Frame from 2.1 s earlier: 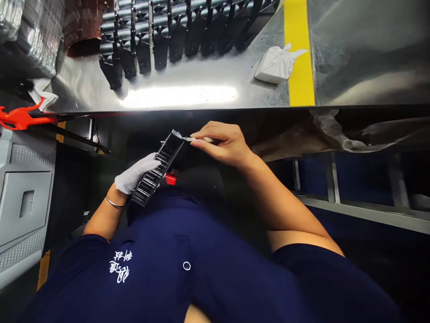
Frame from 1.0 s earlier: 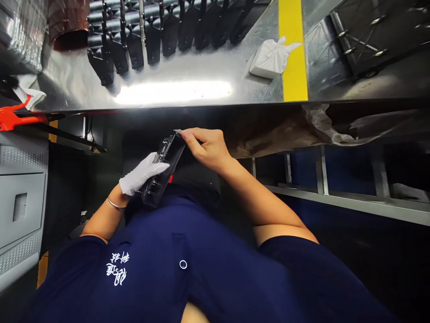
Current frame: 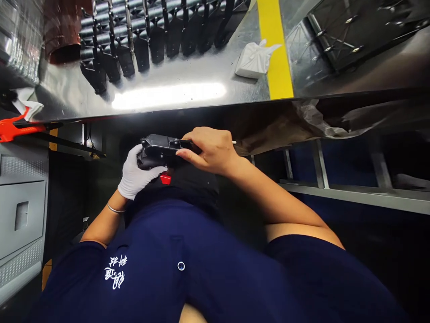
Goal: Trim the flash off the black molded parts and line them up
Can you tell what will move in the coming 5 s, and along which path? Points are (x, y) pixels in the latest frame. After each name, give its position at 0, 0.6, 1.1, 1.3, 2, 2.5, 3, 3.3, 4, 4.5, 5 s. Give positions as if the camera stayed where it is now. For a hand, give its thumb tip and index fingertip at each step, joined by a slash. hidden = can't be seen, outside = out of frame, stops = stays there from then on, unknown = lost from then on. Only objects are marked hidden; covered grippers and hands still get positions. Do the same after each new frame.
black molded plastic part: (161, 153) (161, 160) (164, 164) (163, 162) (168, 178) (164, 171) (160, 174) (160, 175) (159, 174) (161, 164) (142, 150)
slim metal trimming knife: (208, 142) (208, 147) (207, 151) (202, 155) (201, 150) (202, 164) (194, 159) (194, 159) (195, 159) (178, 162) (173, 156)
left hand: (164, 167)/(143, 145) (166, 177)/(149, 150) (168, 182)/(156, 153) (166, 175)/(153, 153) (160, 179)/(162, 165) (157, 176)/(158, 159) (158, 177)/(160, 168) (158, 179)/(160, 169) (155, 171)/(163, 164) (161, 172)/(161, 156) (146, 150)/(153, 149)
right hand: (178, 151)/(183, 145) (175, 166)/(193, 159) (178, 172)/(199, 163) (181, 164)/(191, 160) (177, 155)/(187, 160) (184, 171)/(206, 171) (175, 190)/(190, 173) (176, 192)/(191, 173) (171, 181)/(188, 167) (165, 172)/(179, 168) (165, 153)/(169, 158)

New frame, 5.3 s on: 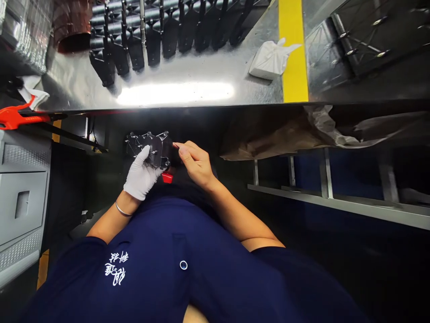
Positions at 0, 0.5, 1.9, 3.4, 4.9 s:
black molded plastic part: (149, 149) (152, 150) (151, 149) (151, 154) (168, 147)
slim metal trimming knife: (188, 153) (192, 147) (192, 160) (197, 168) (213, 137)
left hand: (149, 145)/(158, 145) (154, 150)/(158, 143) (159, 171)/(161, 148) (158, 166)/(160, 153) (148, 153)/(156, 157)
right hand: (181, 149)/(170, 146) (178, 148)/(178, 148) (186, 159)/(180, 166) (174, 188)/(188, 174) (192, 148)/(190, 131)

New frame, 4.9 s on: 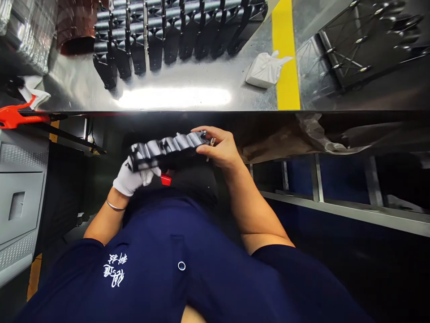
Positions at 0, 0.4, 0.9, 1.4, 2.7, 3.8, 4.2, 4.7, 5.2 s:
black molded plastic part: (168, 150) (145, 147) (149, 152) (147, 155) (150, 156) (160, 164) (145, 149) (149, 150) (150, 154)
slim metal trimming knife: (212, 141) (188, 148) (190, 146) (185, 160) (188, 161) (199, 153) (186, 140) (181, 152) (187, 157)
left hand: (148, 155)/(156, 159) (148, 147)/(152, 141) (146, 150)/(152, 142) (150, 162)/(152, 151) (153, 156)/(156, 152) (153, 153)/(161, 152) (138, 144)/(144, 141) (146, 150)/(154, 139) (144, 150)/(151, 147)
right hand: (192, 151)/(190, 134) (176, 152)/(170, 152) (173, 148)/(174, 154) (173, 165)/(173, 162) (170, 169)/(181, 163) (184, 164)/(196, 169) (179, 135)/(182, 153) (173, 144)/(169, 156) (176, 155)/(173, 163)

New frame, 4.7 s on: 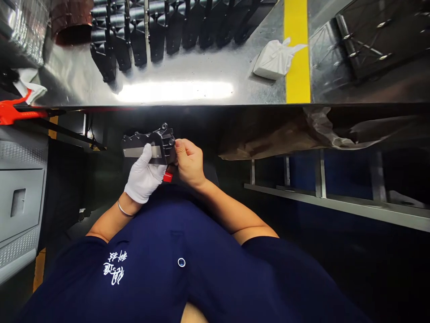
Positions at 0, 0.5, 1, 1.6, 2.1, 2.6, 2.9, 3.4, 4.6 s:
black molded plastic part: (150, 146) (151, 151) (152, 152) (149, 152) (143, 150) (129, 148) (128, 148) (139, 150) (151, 154)
slim metal trimming knife: (184, 148) (189, 154) (193, 153) (193, 153) (196, 150) (189, 160) (190, 159) (195, 141) (212, 156)
left hand: (147, 146)/(156, 135) (145, 147)/(152, 144) (150, 147)/(157, 142) (154, 150)/(159, 145) (149, 152)/(151, 146) (152, 156)/(142, 139) (153, 156)/(147, 139) (152, 157)/(154, 151) (163, 159)/(165, 151)
right hand: (176, 140)/(171, 153) (179, 151)/(175, 160) (180, 152)/(178, 160) (182, 150)/(177, 156) (186, 142)/(181, 153) (174, 157)/(191, 170) (174, 154)/(189, 169) (186, 141)/(183, 138) (182, 170)/(187, 171)

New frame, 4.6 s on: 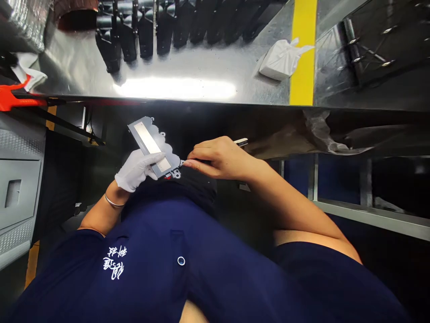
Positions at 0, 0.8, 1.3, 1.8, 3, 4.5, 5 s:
black molded plastic part: (153, 148) (153, 149) (147, 143) (171, 148) (169, 172) (175, 178) (175, 177)
slim metal trimming knife: (215, 153) (214, 152) (207, 161) (197, 154) (196, 160) (200, 166) (204, 170)
left hand: (165, 153)/(167, 146) (165, 152)/(167, 147) (147, 140)/(152, 137) (166, 158)/(167, 152) (169, 156)/(168, 157) (176, 161)/(173, 161) (177, 160)/(173, 162)
right hand: (185, 165)/(188, 167) (182, 165)/(188, 167) (183, 175)/(182, 164) (171, 166)/(176, 143) (182, 153)/(182, 165) (188, 164)/(187, 172) (199, 164)/(196, 178)

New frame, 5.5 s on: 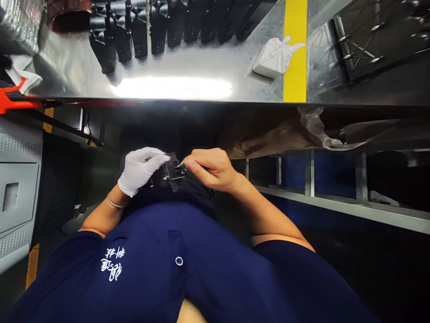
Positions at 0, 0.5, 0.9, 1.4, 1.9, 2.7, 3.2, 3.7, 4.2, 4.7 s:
black molded plastic part: (169, 173) (174, 181) (171, 179) (168, 171) (167, 169) (165, 166) (165, 166) (165, 169) (157, 166) (157, 166)
slim metal trimming knife: (198, 164) (201, 175) (199, 172) (198, 164) (200, 161) (201, 155) (198, 157) (197, 166) (197, 156) (196, 155)
left hand: (169, 156)/(166, 158) (173, 164)/(170, 164) (172, 165)/(171, 165) (168, 154)/(166, 156) (166, 150)/(163, 154) (164, 147)/(161, 153) (166, 146)/(162, 151) (165, 147)/(161, 153) (157, 138)/(159, 151) (155, 139)/(159, 151)
right hand: (187, 164)/(183, 171) (192, 175)/(200, 189) (177, 191)/(195, 182) (177, 180)/(189, 172) (177, 176)/(189, 170) (173, 174)/(190, 166) (175, 172)/(184, 162) (175, 177)/(190, 176) (180, 153)/(178, 156) (179, 152)/(178, 155)

